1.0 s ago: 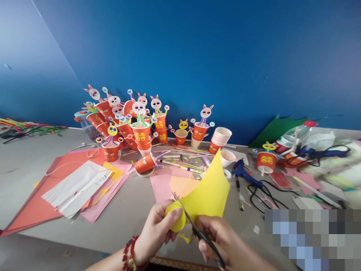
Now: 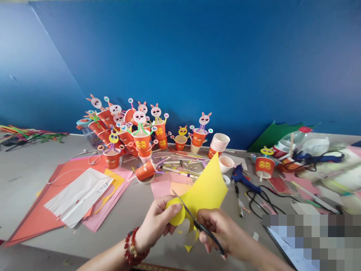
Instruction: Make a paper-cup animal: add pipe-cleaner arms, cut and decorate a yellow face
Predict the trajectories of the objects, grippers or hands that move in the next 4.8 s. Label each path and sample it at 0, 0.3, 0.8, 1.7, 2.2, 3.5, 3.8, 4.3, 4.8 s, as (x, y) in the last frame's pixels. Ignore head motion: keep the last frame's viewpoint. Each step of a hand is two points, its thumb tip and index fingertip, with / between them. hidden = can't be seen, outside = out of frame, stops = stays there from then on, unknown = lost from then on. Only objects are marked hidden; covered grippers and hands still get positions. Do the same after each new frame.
black-handled scissors: (196, 223) (193, 214) (194, 211) (193, 204) (195, 204) stops
yellow paper sheet: (206, 193) (204, 186) (203, 183) (208, 184) (210, 183) (208, 185) (208, 183) (206, 183) (203, 182)
left hand: (181, 202)/(178, 218) (180, 194)/(177, 212) (179, 190)/(175, 205) (179, 186)/(180, 201) (181, 186)/(181, 199) (184, 184)/(177, 203) (183, 183)/(176, 201) (184, 187)/(177, 207) (184, 188)/(179, 206)
right hand: (194, 236)/(204, 234) (190, 226)/(202, 225) (190, 227)/(203, 225) (189, 220)/(203, 216) (193, 220)/(205, 216) stops

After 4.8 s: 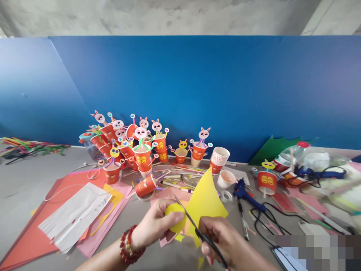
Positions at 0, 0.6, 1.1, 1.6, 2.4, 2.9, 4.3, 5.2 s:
black-handled scissors: (197, 230) (197, 231) (198, 233) (199, 234) (197, 238) (196, 237) (195, 238) (189, 213)
yellow paper sheet: (204, 204) (204, 203) (205, 207) (205, 207) (203, 211) (202, 211) (202, 210) (208, 214)
yellow paper circle: (175, 217) (175, 217) (176, 220) (175, 220) (174, 223) (172, 224) stops
left hand: (185, 211)/(180, 230) (186, 213)/(183, 230) (187, 217)/(175, 237) (186, 220)/(176, 235) (185, 224)/(175, 238) (183, 225)/(173, 239) (181, 228)/(171, 240) (179, 237)/(177, 232)
right hand: (195, 247)/(208, 244) (193, 246)/(208, 244) (196, 252)/(209, 247) (196, 250)/(209, 247) (195, 257)/(208, 251) (194, 255)/(206, 249) (194, 252)/(204, 251) (179, 227)/(182, 217)

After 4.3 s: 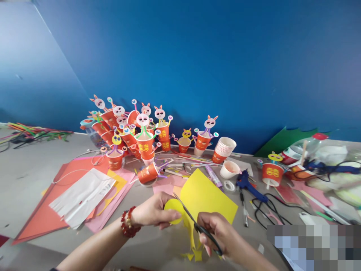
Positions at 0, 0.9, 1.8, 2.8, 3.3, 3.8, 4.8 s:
black-handled scissors: (196, 224) (192, 201) (217, 206) (230, 218) (237, 226) (222, 225) (207, 214)
yellow paper sheet: (205, 199) (211, 203) (196, 206) (176, 175) (143, 190) (110, 207) (110, 207)
yellow paper circle: (173, 211) (173, 212) (201, 215) (208, 225) (212, 231) (205, 232) (190, 219)
left hand: (184, 216)/(173, 226) (181, 223)/(178, 218) (170, 193)/(171, 188) (139, 186)/(140, 182) unknown
right hand: (196, 238)/(205, 236) (181, 213)/(185, 205) (204, 215)/(209, 212) unknown

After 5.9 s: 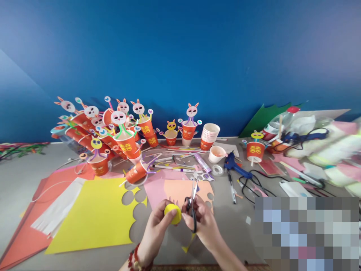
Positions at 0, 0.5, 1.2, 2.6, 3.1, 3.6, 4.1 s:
black-handled scissors: (192, 204) (185, 225) (185, 227) (217, 205) stops
yellow paper circle: (173, 214) (168, 215) (167, 217) (153, 202) (165, 198) (161, 195) (162, 196)
left hand: (175, 209)/(176, 215) (173, 208)/(173, 216) (174, 210)/(175, 216) (155, 200)/(157, 193) (164, 195)/(172, 193) (159, 194)/(166, 190) (161, 191)/(162, 192)
right hand: (179, 216)/(186, 209) (187, 240)/(193, 235) (187, 240)/(193, 235) (213, 208)/(224, 216) (214, 207)/(223, 210) stops

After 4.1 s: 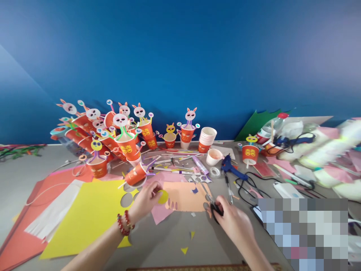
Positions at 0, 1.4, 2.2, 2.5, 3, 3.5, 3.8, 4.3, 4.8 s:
yellow paper circle: (162, 196) (170, 193) (153, 192) stops
small pink paper scrap: hidden hidden hidden hidden hidden (200, 171) (183, 196) (187, 202) (186, 201)
left hand: (160, 193)/(161, 194) (164, 190)/(168, 187) (154, 205)/(158, 193) (167, 220)/(175, 206) (167, 223)/(176, 207) (177, 213)/(182, 207) (184, 199)/(188, 208) (188, 205)/(187, 214) (187, 204)/(185, 211)
right hand: (214, 207)/(219, 210) (187, 209)/(186, 205) (192, 213)/(186, 208) (208, 197)/(203, 194) (197, 169)/(196, 172) (201, 171)/(201, 177) (194, 201)/(188, 199) (188, 204)/(190, 211) (188, 204)/(192, 214)

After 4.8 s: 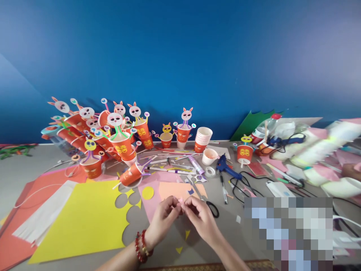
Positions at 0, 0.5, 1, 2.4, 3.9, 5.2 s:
black-handled scissors: (204, 200) (203, 202) (215, 209) (190, 215) (192, 218) (194, 218)
small pink paper scrap: (181, 200) (178, 196) (175, 194) (181, 190) (179, 186) (182, 188)
left hand: (181, 203)/(180, 210) (179, 199)/(176, 207) (178, 196)/(175, 205) (185, 193)/(183, 201) (184, 195)/(180, 203) (188, 198)/(184, 205)
right hand: (183, 204)/(186, 213) (209, 211)/(211, 211) (217, 213)/(216, 212) (187, 222)/(189, 228) (191, 225)/(195, 233) (196, 229)/(198, 232)

